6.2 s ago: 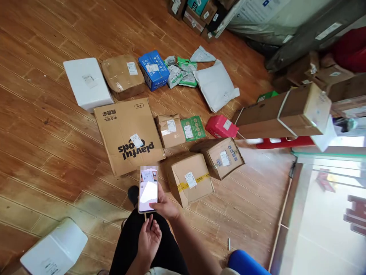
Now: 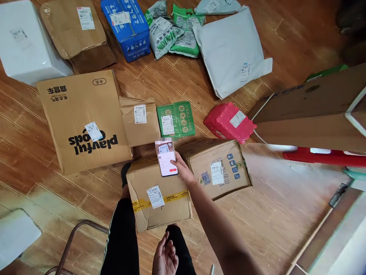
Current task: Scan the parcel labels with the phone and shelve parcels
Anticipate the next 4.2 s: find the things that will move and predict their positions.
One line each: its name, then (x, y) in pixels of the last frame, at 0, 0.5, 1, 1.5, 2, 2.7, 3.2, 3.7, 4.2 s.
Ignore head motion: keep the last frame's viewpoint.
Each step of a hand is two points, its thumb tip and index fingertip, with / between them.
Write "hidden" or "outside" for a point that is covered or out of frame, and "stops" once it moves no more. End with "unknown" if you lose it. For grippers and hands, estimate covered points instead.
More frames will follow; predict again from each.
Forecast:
smartphone with lit screen: (166, 157) (172, 134) (173, 134) (174, 136) (163, 159) (155, 166) (185, 201) (171, 233) (157, 234)
right hand: (170, 161)/(169, 152) (178, 132)/(174, 131) (180, 130)/(175, 130) (175, 148)/(176, 133) (165, 175)/(165, 153) (157, 186)/(158, 159) (192, 212)/(187, 195) (177, 232)/(169, 224) (158, 242)/(159, 229)

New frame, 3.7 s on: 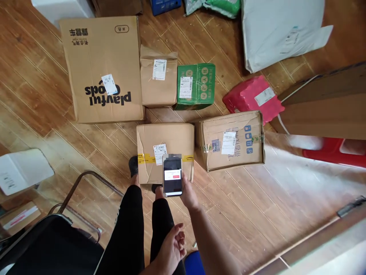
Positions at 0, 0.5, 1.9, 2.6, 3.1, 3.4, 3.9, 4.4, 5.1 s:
smartphone with lit screen: (173, 175) (159, 176) (159, 177) (160, 176) (159, 176) (158, 176) stops
left hand: (176, 224)/(179, 222) (165, 226)/(167, 223) (162, 225)/(163, 220) (162, 224)/(164, 220) (163, 222)/(164, 220) (162, 223)/(164, 220) (161, 224)/(163, 221) (160, 222)/(161, 220) (157, 221)/(159, 218)
right hand: (180, 173)/(172, 168) (159, 181)/(161, 174) (161, 182)/(162, 174) (162, 181)/(163, 173) (161, 185)/(161, 173) (158, 191)/(160, 172) (158, 182)/(159, 174) (155, 186)/(160, 172) (150, 193)/(158, 175)

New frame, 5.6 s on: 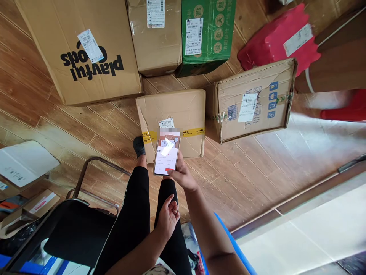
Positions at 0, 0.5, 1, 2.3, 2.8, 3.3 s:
smartphone with lit screen: (167, 153) (157, 170) (164, 171) (280, 124) (295, 132) outside
right hand: (167, 171)/(170, 149) (156, 189)/(160, 164) (170, 190)/(169, 166) (299, 123)/(282, 118) (311, 149)/(304, 128) unknown

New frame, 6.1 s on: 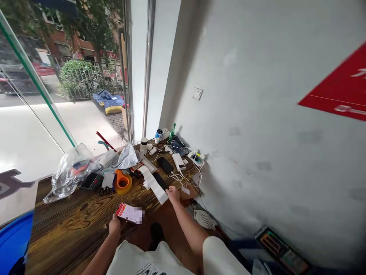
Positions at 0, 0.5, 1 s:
right hand: (167, 186)/(168, 185) (158, 188)/(162, 179) (158, 183)/(163, 178)

